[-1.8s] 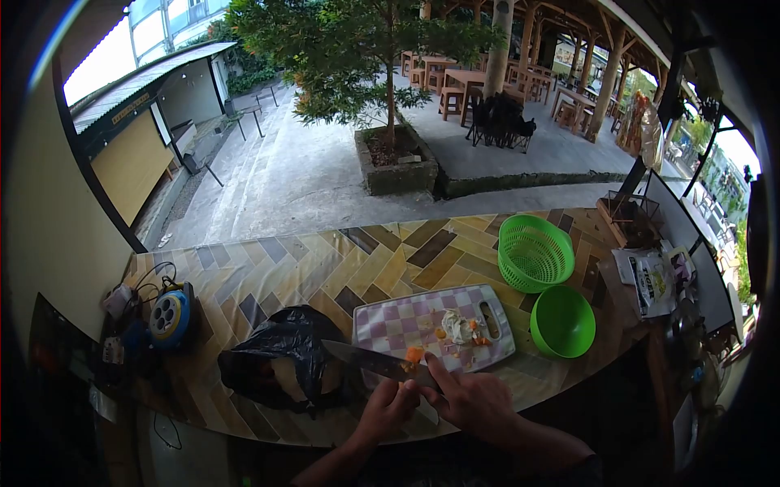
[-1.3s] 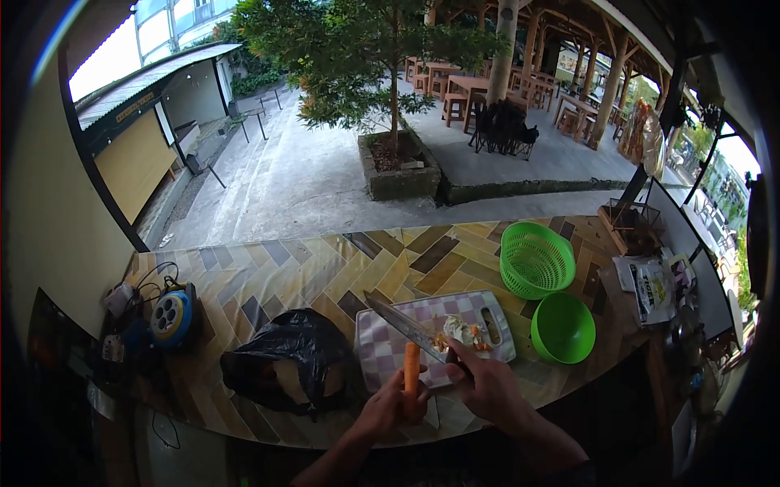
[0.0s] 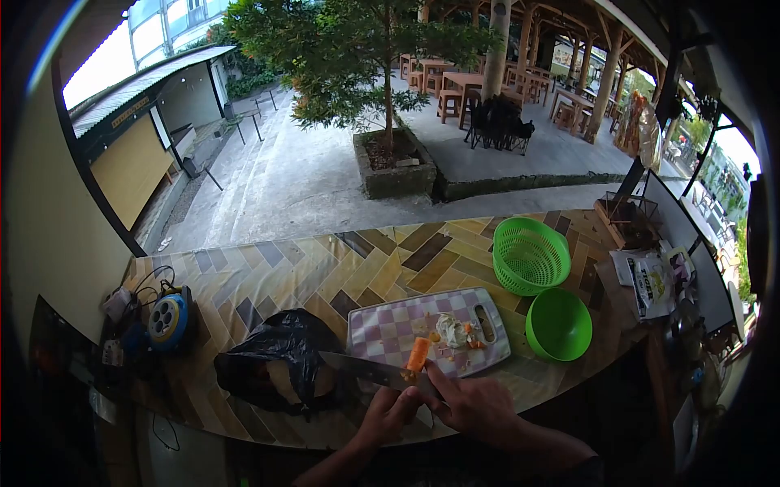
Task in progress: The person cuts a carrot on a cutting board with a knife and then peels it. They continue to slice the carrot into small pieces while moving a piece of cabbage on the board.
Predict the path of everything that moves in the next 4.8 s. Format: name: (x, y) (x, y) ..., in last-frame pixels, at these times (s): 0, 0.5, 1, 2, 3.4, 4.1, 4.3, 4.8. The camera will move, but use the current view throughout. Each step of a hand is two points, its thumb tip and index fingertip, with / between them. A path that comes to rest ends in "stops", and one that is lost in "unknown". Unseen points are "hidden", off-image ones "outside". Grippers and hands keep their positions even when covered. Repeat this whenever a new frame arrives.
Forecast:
large kitchen knife: (384, 374) (385, 362) (409, 328) (382, 369) (380, 365) (386, 363) (388, 362) (409, 333)
left hand: (410, 384)/(424, 404) (410, 381)/(413, 376) (407, 382)/(410, 367) (404, 385)/(408, 395) (404, 385)/(408, 372) (406, 381)/(410, 388) (407, 382)/(408, 392) (408, 381)/(401, 357)
right hand: (429, 401)/(434, 371) (424, 393)/(435, 359) (439, 363)/(452, 330) (421, 401)/(429, 367) (420, 392)/(426, 358) (425, 392)/(432, 358) (424, 393)/(433, 356) (442, 370)/(450, 340)

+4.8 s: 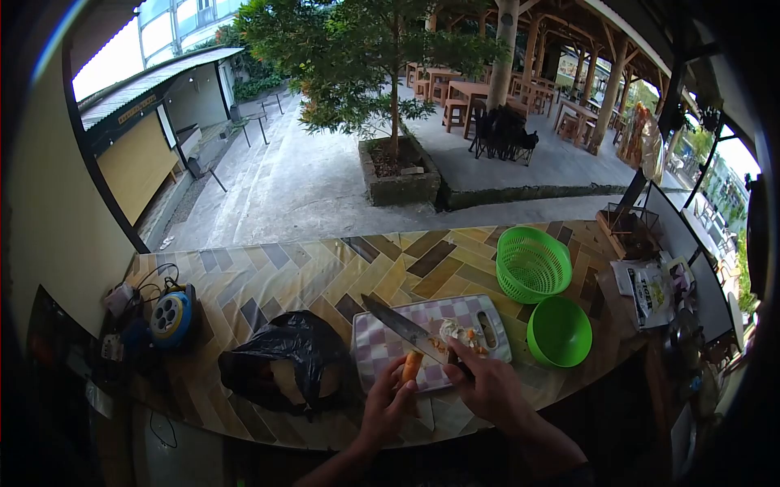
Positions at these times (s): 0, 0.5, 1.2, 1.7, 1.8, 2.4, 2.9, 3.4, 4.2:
orange carrot: (409, 371) (411, 369) (405, 376) (408, 371) (408, 370) (400, 383) (402, 371) (406, 360) (390, 360)
large kitchen knife: (416, 335) (383, 368) (396, 346) (382, 369) (381, 368) (419, 327) (423, 324) (443, 326) (417, 351)
left hand: (413, 382)/(407, 359) (409, 390)/(416, 386) (407, 380)/(415, 377) (405, 387)/(415, 389) (407, 385)/(416, 388) (393, 367)/(408, 358) (387, 361)/(392, 348) (394, 362)/(384, 356) (392, 368)/(383, 358)
right hand: (447, 371)/(455, 343) (422, 397)/(428, 362) (429, 381)/(438, 346) (422, 397)/(427, 361) (422, 397)/(427, 361) (447, 364)/(450, 342) (447, 365)/(443, 353) (454, 363)/(448, 365) (439, 385)/(439, 392)

